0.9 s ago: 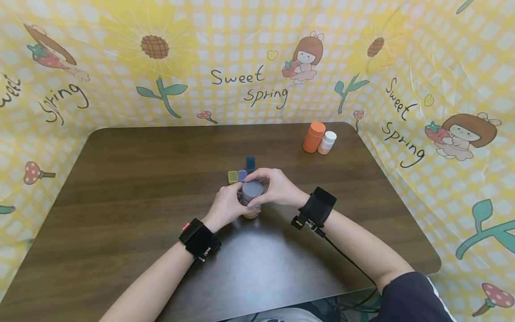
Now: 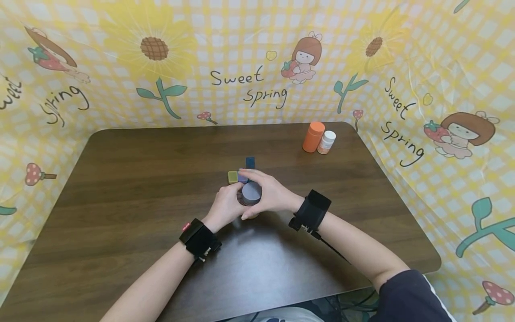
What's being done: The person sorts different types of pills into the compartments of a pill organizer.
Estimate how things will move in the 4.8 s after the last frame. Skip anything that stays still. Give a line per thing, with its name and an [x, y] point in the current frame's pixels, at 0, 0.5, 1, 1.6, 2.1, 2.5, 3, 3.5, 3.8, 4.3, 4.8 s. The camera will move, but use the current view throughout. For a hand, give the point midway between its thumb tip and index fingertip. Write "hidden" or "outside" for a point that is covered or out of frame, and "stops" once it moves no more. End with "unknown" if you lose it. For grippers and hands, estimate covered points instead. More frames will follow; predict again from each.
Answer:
grey pill bottle with yellow label: [250, 205] [251, 206] [250, 206] [250, 205] [250, 205] [250, 206] [251, 207] [250, 206] [251, 206] [270, 185] [291, 146]
grey bottle cap with orange inside: [251, 191] [252, 192] [251, 193] [251, 192] [251, 192] [251, 192] [251, 193] [251, 193] [252, 192] [272, 171] [295, 133]
left hand: [245, 200] [246, 199] [246, 201] [245, 200] [245, 197] [246, 199] [246, 199] [245, 200] [245, 201] [228, 183] [226, 178]
right hand: [234, 194] [244, 194] [249, 192] [235, 183] [238, 193] [242, 193] [242, 193] [240, 193] [242, 192] [262, 170] [285, 132]

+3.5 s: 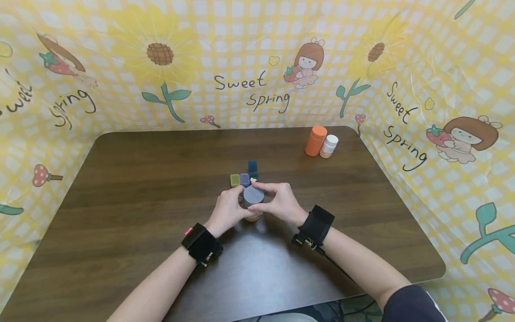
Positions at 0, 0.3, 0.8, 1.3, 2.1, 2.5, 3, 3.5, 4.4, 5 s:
grey pill bottle with yellow label: [253, 208] [253, 208] [272, 188] [293, 149] [295, 144] stops
grey bottle cap with orange inside: [253, 195] [254, 195] [274, 173] [298, 136] stops
left hand: [247, 202] [247, 203] [231, 185] [228, 181] stops
right hand: [243, 195] [244, 194] [264, 172] [287, 136] [289, 130] [277, 128] [250, 156] [245, 160] [243, 182] [243, 185]

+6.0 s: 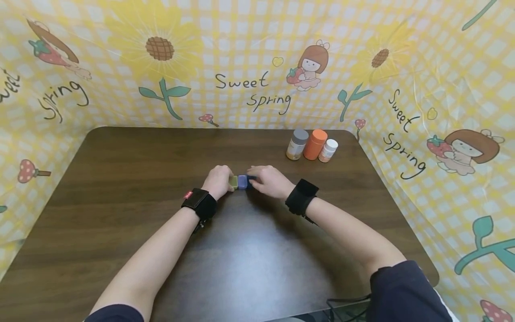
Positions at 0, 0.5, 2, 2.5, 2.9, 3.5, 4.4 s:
left hand: [225, 184] [226, 184] [225, 184] [226, 184] [226, 184] [226, 178] [233, 208]
right hand: [240, 177] [231, 185] [232, 174] [233, 166] [234, 164] [242, 160] [311, 133]

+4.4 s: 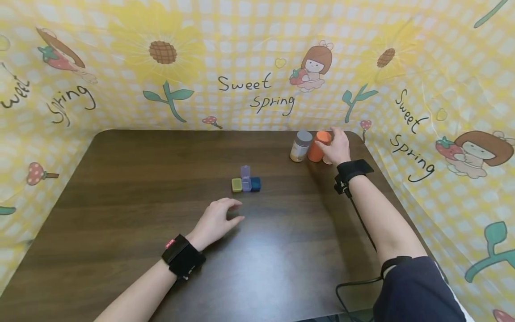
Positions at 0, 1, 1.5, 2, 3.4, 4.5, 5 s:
orange pill bottle: [317, 150] [294, 170] [254, 204] [251, 211] stops
orange bottle cap: [323, 137] [300, 156] [257, 188] [251, 198] stops
left hand: [235, 210] [233, 199] [241, 200] [245, 205] stops
right hand: [314, 134] [288, 156] [246, 189] [240, 199] [238, 196] [245, 198] [232, 196]

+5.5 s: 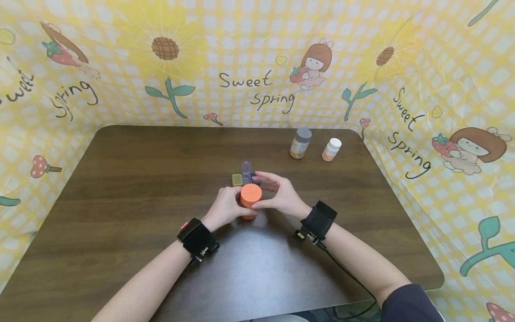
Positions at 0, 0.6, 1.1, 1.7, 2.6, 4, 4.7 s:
orange bottle cap: [251, 193] [251, 194] [251, 193] [251, 193] [251, 193] [279, 179] [284, 191]
right hand: [247, 188] [244, 194] [231, 191] [242, 189] [237, 193] [265, 182] [274, 191]

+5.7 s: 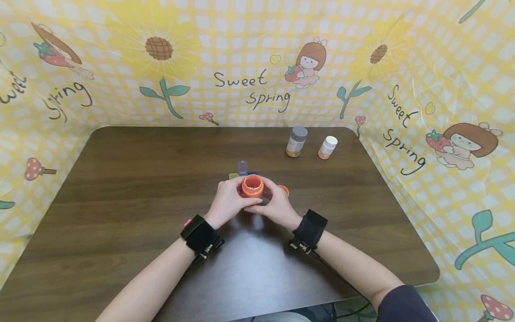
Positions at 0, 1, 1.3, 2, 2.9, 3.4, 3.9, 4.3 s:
orange pill bottle: [253, 190] [260, 165] [260, 170] [258, 171] [255, 171] stops
left hand: [250, 190] [228, 178] stops
right hand: [242, 192] [251, 168] [252, 171] [252, 170] [249, 168] stops

